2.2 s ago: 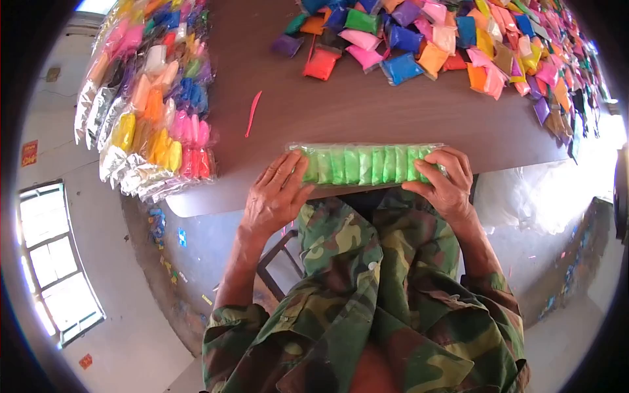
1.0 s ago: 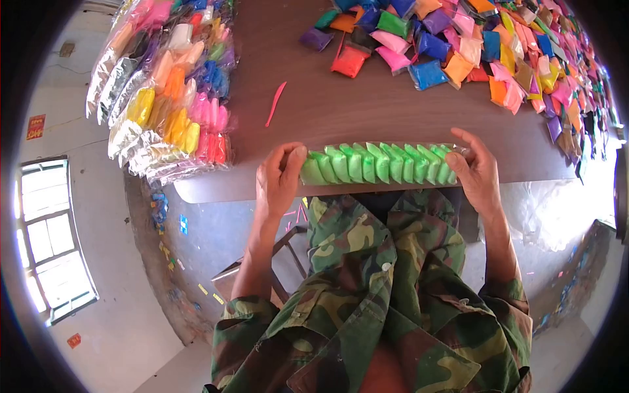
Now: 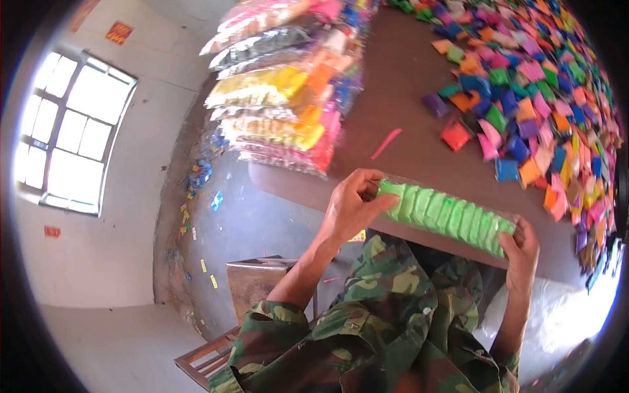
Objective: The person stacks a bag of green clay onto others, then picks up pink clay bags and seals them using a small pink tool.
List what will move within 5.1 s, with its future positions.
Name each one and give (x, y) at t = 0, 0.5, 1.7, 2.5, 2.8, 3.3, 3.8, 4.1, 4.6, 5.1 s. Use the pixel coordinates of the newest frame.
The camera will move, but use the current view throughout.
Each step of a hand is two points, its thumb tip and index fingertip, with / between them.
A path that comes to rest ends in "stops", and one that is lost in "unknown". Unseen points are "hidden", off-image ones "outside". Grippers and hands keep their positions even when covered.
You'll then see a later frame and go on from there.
long clear bag of green clay packets: (447, 216) (272, 76) (260, 74) stops
left hand: (391, 200)/(380, 177) (201, 84)/(203, 80) (218, 78)/(221, 79) (259, 177)/(257, 175) (339, 206)/(334, 198) (430, 209)/(428, 197) stops
right hand: (503, 234)/(511, 215) (346, 59)/(355, 49) (284, 57)/(300, 63) (435, 150)/(433, 151) (500, 208)/(498, 204) (503, 228)/(504, 227) (503, 231)/(506, 231) stops

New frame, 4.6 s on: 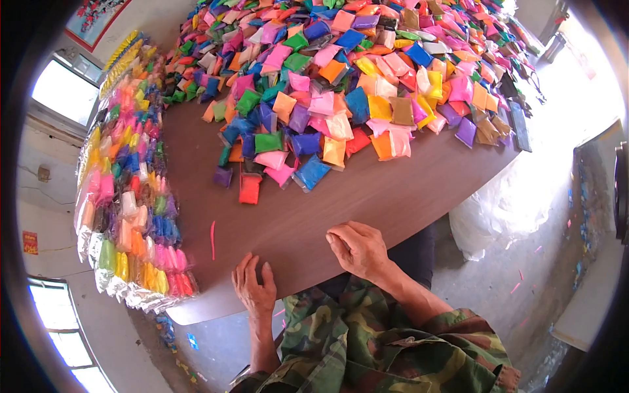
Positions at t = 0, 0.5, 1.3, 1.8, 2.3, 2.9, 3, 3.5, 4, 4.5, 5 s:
light pink clay packet: (270, 159) (270, 159) (270, 159) (270, 159) (270, 159) (270, 159) (270, 159) (285, 163) (303, 208) (329, 221) (333, 215)
left hand: (264, 265)/(255, 259) (264, 266)/(256, 259) (263, 266)/(255, 259) (263, 265)/(255, 258) (263, 266)/(255, 259) (260, 194)/(255, 179) (261, 176)/(259, 161) (277, 177)/(271, 167) (300, 217)/(297, 215) (325, 231)/(322, 222) (329, 230)/(327, 222)
right hand: (330, 237)/(333, 234) (330, 237)/(333, 235) (331, 237)/(334, 235) (330, 237)/(333, 235) (330, 237)/(331, 234) (331, 234)/(331, 232) (332, 233)/(333, 231) (333, 235)/(334, 233) (332, 234)/(335, 229) (337, 228)/(341, 208) (336, 228)/(338, 209)

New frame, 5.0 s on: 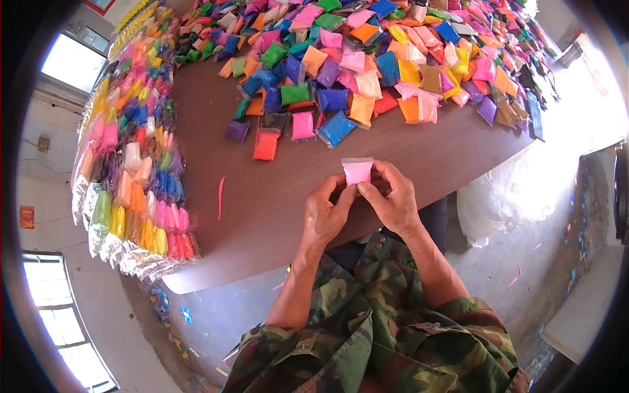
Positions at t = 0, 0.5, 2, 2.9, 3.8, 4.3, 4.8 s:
light pink clay packet: (358, 173) (353, 183) (353, 192) (358, 190) (353, 184) (336, 171) (301, 170)
left hand: (355, 186)/(352, 179) (351, 182)/(348, 190) (350, 189)/(347, 187) (352, 187)/(347, 181) (353, 195)/(346, 179) (334, 184)/(332, 176) (303, 186)/(302, 178)
right hand: (363, 184)/(365, 165) (362, 189)/(364, 175) (358, 201)/(361, 192) (361, 198)/(363, 191) (362, 190)/(360, 180) (341, 176)/(338, 172) (298, 170)/(304, 166)

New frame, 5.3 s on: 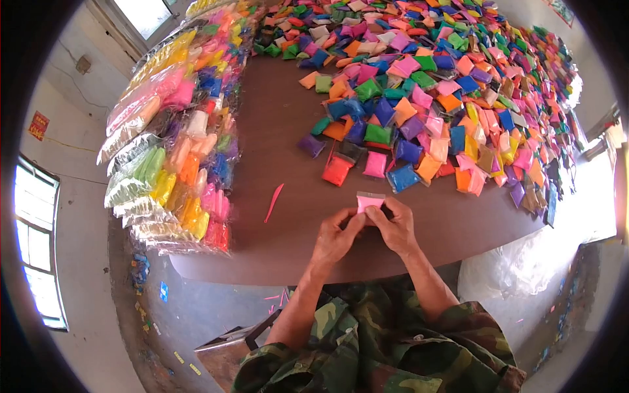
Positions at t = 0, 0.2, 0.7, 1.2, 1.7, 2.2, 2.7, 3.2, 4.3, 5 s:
light pink clay packet: (370, 204) (368, 207) (371, 206) (369, 206) (362, 209) (363, 216) (365, 220) (363, 213) (364, 212) (365, 222)

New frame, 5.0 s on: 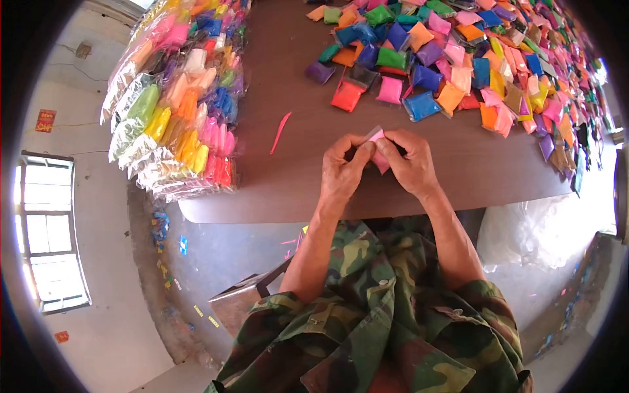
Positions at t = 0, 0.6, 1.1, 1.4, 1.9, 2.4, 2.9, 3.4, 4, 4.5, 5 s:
light pink clay packet: (377, 149) (382, 190) (378, 177) (382, 175) (384, 168) (383, 176) (384, 177) (380, 173) (381, 166) (382, 166) (388, 165)
left hand: (370, 144)/(373, 142) (377, 182)/(379, 177) (376, 173)/(372, 168) (380, 172)/(372, 165) (379, 173)/(375, 169) (381, 170)/(379, 168) (373, 171)/(373, 166) (378, 173)/(373, 168) (385, 175)/(381, 174) (383, 180)/(380, 176) (390, 183)/(387, 176)
right hand: (381, 141)/(378, 136) (389, 190)/(387, 183) (384, 186)/(379, 181) (385, 180)/(382, 175) (387, 177)/(385, 172) (383, 183)/(381, 179) (384, 181)/(384, 178) (390, 174)/(387, 172) (393, 171)/(388, 168) (392, 171)/(388, 167) (394, 169)/(392, 166)

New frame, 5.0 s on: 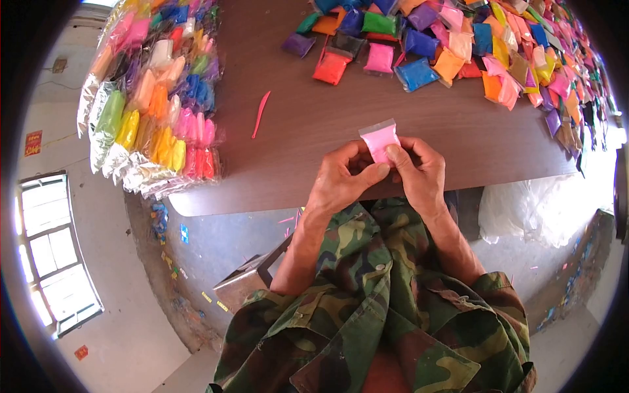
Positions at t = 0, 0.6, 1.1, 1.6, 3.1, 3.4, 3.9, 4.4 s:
light pink clay packet: (381, 142) (375, 149) (380, 158) (379, 153) (382, 155) (376, 153) stops
small pink plastic knife tool: (260, 114) (260, 114) (260, 114) (260, 114) (260, 114) (260, 113) (348, 153) (354, 147)
left hand: (384, 164)/(380, 154) (370, 153)/(369, 156) (373, 153)/(371, 158) (379, 157)/(372, 160) (259, 118)/(247, 114) (256, 115)/(252, 115) (347, 156)/(346, 151) (351, 149)/(348, 148)
right hand: (388, 148)/(386, 144) (382, 154)/(382, 150) (383, 152)/(384, 152) (385, 148)/(383, 145) (397, 166)/(401, 147) (381, 180)/(381, 156) (375, 179)/(372, 151) (375, 178)/(373, 151)

